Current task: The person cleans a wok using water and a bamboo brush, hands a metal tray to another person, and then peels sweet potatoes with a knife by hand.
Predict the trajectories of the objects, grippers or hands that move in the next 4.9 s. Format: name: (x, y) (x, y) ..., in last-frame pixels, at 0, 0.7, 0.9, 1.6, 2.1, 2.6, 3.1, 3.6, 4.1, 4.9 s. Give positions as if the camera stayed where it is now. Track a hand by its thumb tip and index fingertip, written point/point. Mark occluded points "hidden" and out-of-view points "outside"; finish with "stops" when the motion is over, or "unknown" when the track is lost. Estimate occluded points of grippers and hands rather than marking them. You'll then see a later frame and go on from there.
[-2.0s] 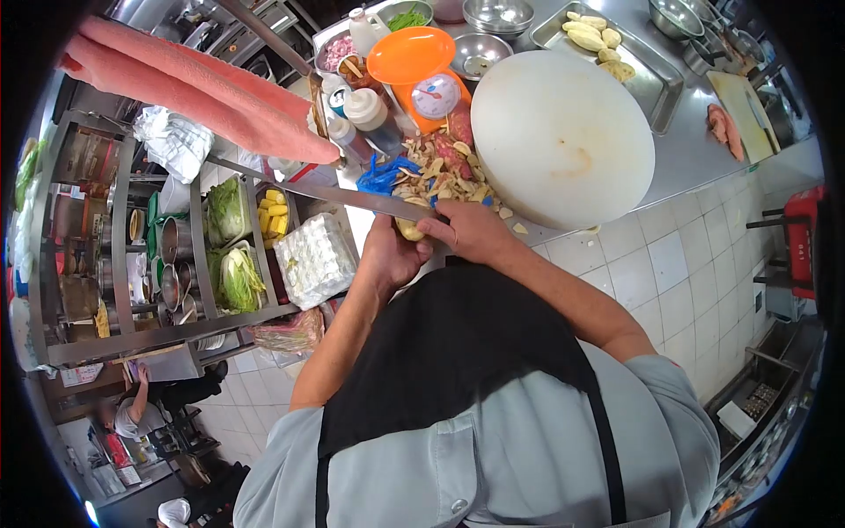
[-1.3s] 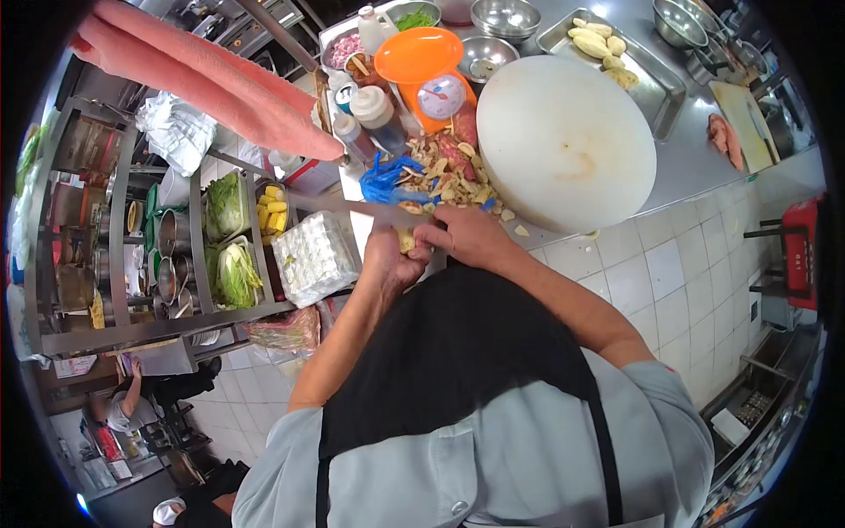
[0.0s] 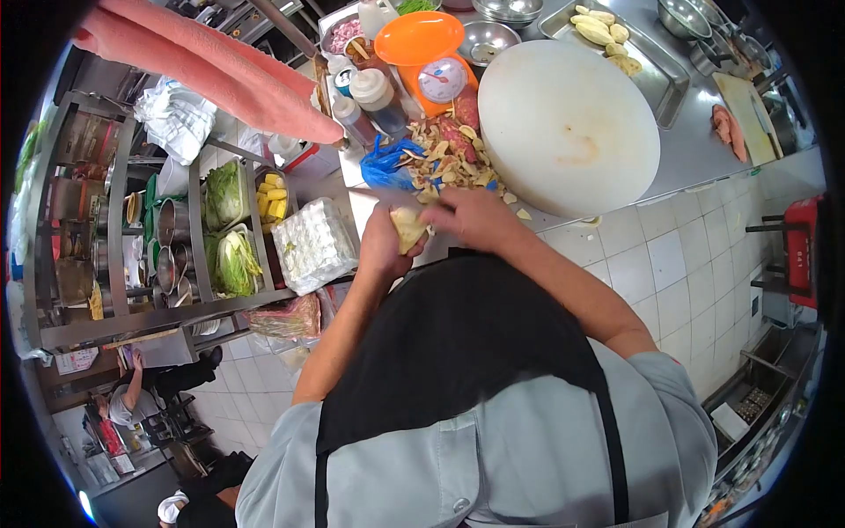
long kitchen knife: (393, 198) (383, 189) (398, 136) (463, 126) (475, 143) (481, 128) (383, 201) (402, 157) (414, 144) (405, 169)
partly peeled sweet potato: (408, 226) (409, 212) (410, 205) (388, 300) (357, 360) (393, 238) (414, 208) (412, 202) (417, 200) (420, 199)
left hand: (387, 195)/(412, 201) (385, 186)/(408, 193) (384, 191)/(409, 192) (272, 211)/(405, 225) (279, 409)/(454, 325) (339, 184)/(408, 190) (386, 185)/(417, 191) (389, 180)/(417, 188) (395, 183)/(422, 186) (393, 166)/(434, 172)
right hand: (428, 205)/(451, 212) (418, 223)/(443, 219) (434, 174)/(441, 217) (463, 182)/(481, 206) (471, 186)/(481, 203) (474, 182)/(483, 198) (431, 222)/(460, 218) (446, 192)/(459, 207) (445, 184)/(451, 222) (444, 195)/(463, 204)

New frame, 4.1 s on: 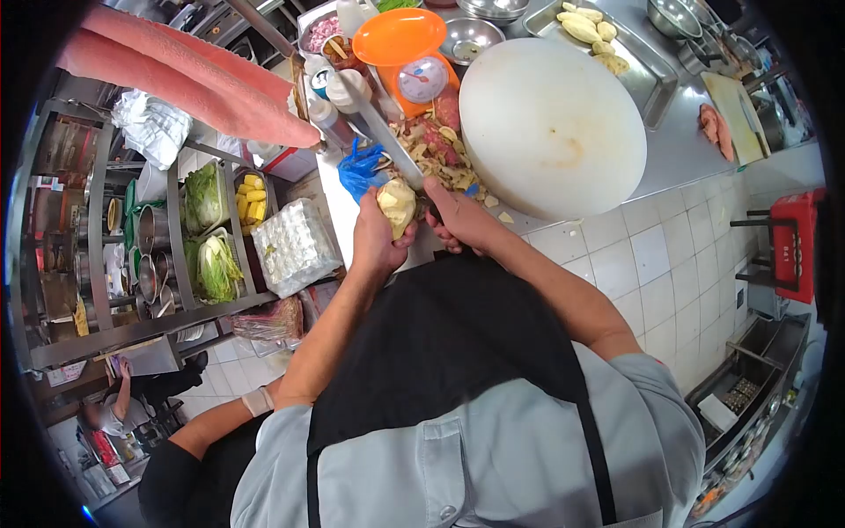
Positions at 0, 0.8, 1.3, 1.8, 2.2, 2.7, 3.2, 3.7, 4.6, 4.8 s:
long kitchen knife: (392, 148) (383, 176) (415, 149) (356, 220) (366, 182) (371, 168) (387, 150) (347, 213) (377, 149) (343, 209)
partly peeled sweet potato: (396, 206) (399, 205) (396, 204) (392, 206) (382, 211) (379, 210) (375, 209) (384, 214) (379, 207) (386, 206)
left hand: (373, 189)/(401, 191) (371, 171)/(413, 177) (373, 178)/(408, 191) (369, 182)/(400, 182) (364, 186)/(392, 191) (360, 188)/(388, 196) (358, 181)/(386, 190) (364, 192)/(388, 195) (356, 182)/(389, 187) (363, 183)/(399, 178)
right hand: (424, 190)/(431, 227) (424, 203)/(444, 210) (443, 179)/(447, 196) (402, 236)/(433, 223) (409, 204)/(427, 210) (413, 193)/(433, 206) (423, 181)/(438, 200) (396, 229)/(423, 221) (421, 188)/(436, 206) (398, 223)/(427, 218)

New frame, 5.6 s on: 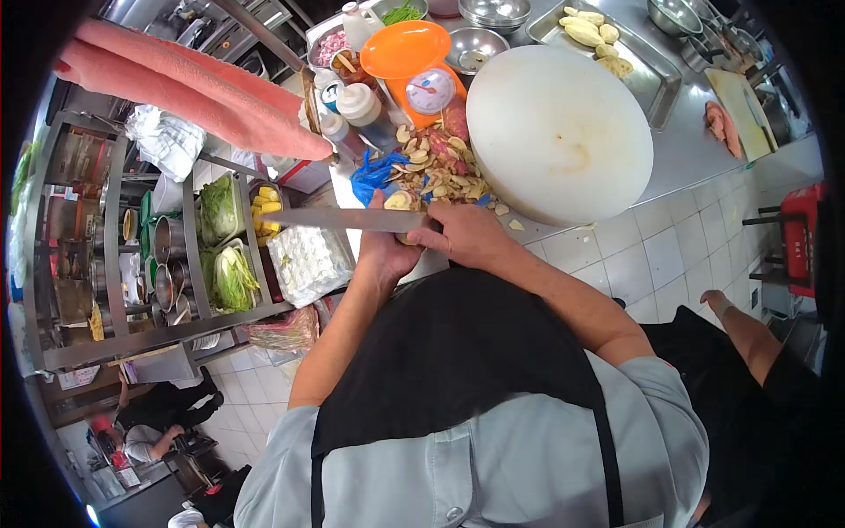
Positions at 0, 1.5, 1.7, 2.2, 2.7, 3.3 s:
long kitchen knife: (363, 219) (387, 194) (387, 176) (373, 197) (376, 191) (359, 222)
left hand: (378, 189)/(415, 189) (384, 200)/(397, 198) (395, 205)/(398, 196) (391, 202)/(393, 196) (385, 196)/(394, 196) (380, 195)/(410, 194)
right hand: (412, 236)/(441, 228) (422, 212)/(443, 216) (425, 199)/(444, 217) (413, 216)/(438, 223) (416, 207)/(440, 219) (409, 236)/(438, 225)

